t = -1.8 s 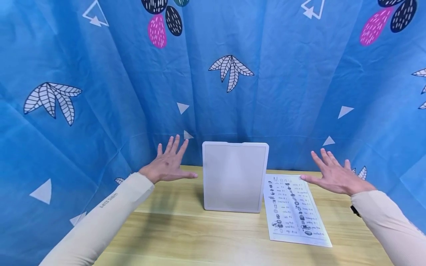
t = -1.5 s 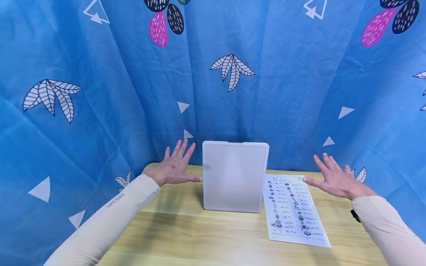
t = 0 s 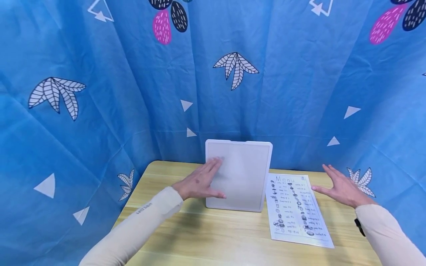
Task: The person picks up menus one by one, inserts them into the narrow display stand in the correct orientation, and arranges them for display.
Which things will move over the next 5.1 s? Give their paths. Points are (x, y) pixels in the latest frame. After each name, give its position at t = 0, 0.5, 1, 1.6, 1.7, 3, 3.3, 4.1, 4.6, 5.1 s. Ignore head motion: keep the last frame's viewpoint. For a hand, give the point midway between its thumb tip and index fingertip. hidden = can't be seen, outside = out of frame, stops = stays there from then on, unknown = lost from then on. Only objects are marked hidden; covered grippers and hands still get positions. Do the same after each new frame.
left hand: (222, 178) (233, 185) (239, 187) (247, 191) (250, 192) (257, 203) (257, 208) (260, 218) (264, 222) (265, 226)

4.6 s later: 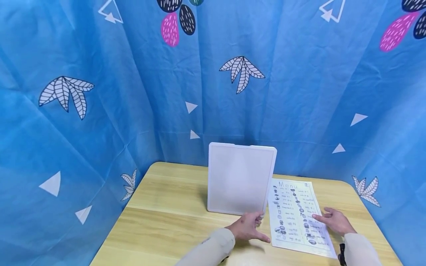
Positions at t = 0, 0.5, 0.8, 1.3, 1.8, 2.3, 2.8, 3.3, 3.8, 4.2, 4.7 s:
printed paper menu sheet: (298, 214) (293, 214) (291, 213) (288, 206) (284, 203) (288, 202) (295, 205) (300, 196) (301, 197) (301, 194) (299, 188)
left hand: (266, 228) (267, 231) (268, 232) (267, 234) (263, 237) (268, 227) (266, 222) (265, 215) (258, 211) (255, 209) (251, 205)
right hand: (317, 213) (314, 217) (312, 217) (307, 216) (299, 217) (305, 218) (315, 224) (314, 220) (325, 201) (329, 191) (329, 183)

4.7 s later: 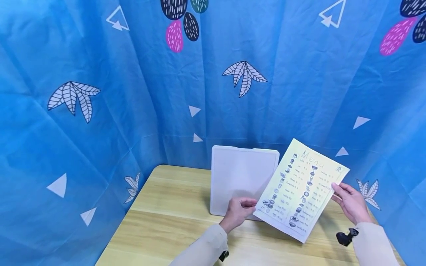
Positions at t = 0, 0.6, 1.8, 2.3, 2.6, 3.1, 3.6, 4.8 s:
printed paper menu sheet: (302, 190) (300, 187) (299, 177) (296, 176) (294, 174) (290, 171) (287, 169) (277, 160)
left hand: (254, 207) (251, 204) (249, 196) (247, 193) (245, 193) (242, 191) (239, 188) (230, 180)
right hand: (332, 185) (336, 178) (336, 166) (335, 162) (332, 160) (328, 157) (325, 154) (317, 146)

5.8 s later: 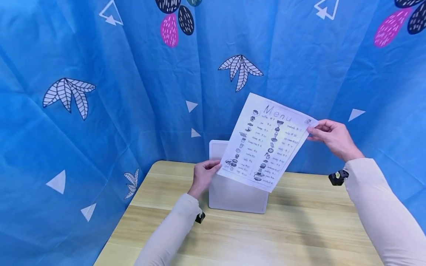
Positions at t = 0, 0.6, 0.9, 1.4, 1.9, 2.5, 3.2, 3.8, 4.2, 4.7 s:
printed paper menu sheet: (265, 143) (262, 136) (259, 132) (257, 128) (257, 123) (255, 116) (253, 107) (249, 93) (247, 90) (247, 88)
left hand: (218, 163) (214, 158) (211, 155) (207, 148) (206, 143) (204, 136) (201, 126) (194, 115) (192, 112) (191, 111)
right hand: (306, 129) (304, 125) (301, 122) (299, 116) (301, 110) (300, 100) (301, 90) (301, 80) (300, 77) (299, 75)

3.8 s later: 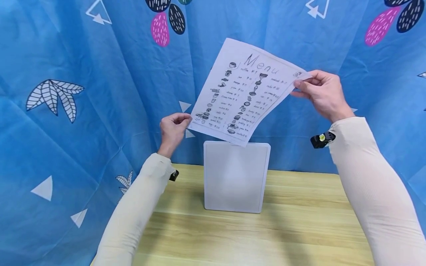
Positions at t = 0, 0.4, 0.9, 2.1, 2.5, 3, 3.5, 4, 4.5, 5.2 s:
printed paper menu sheet: (242, 93) (240, 90) (239, 88) (242, 90) (242, 91) (243, 94) (244, 95) (244, 96) (246, 97) (243, 102)
left hand: (187, 116) (185, 113) (184, 112) (189, 116) (193, 120) (198, 126) (202, 130) (203, 131) (205, 131) (205, 136)
right hand: (293, 79) (292, 76) (291, 74) (293, 72) (293, 74) (292, 73) (290, 72) (290, 71) (292, 70) (287, 72)

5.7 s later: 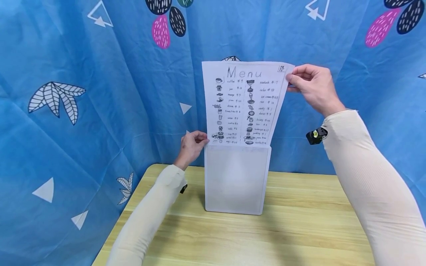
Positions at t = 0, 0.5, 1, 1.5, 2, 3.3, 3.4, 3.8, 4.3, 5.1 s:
printed paper menu sheet: (241, 107) (239, 109) (240, 110) (238, 111) (239, 112) (239, 117) (239, 118) (239, 120) (239, 122) (239, 128)
left hand: (205, 138) (205, 139) (207, 134) (207, 117) (205, 91) (200, 80) (200, 80) (201, 79) (202, 84) (201, 90)
right hand: (284, 76) (282, 78) (281, 81) (280, 80) (281, 80) (281, 75) (282, 75) (281, 78) (279, 81) (277, 87)

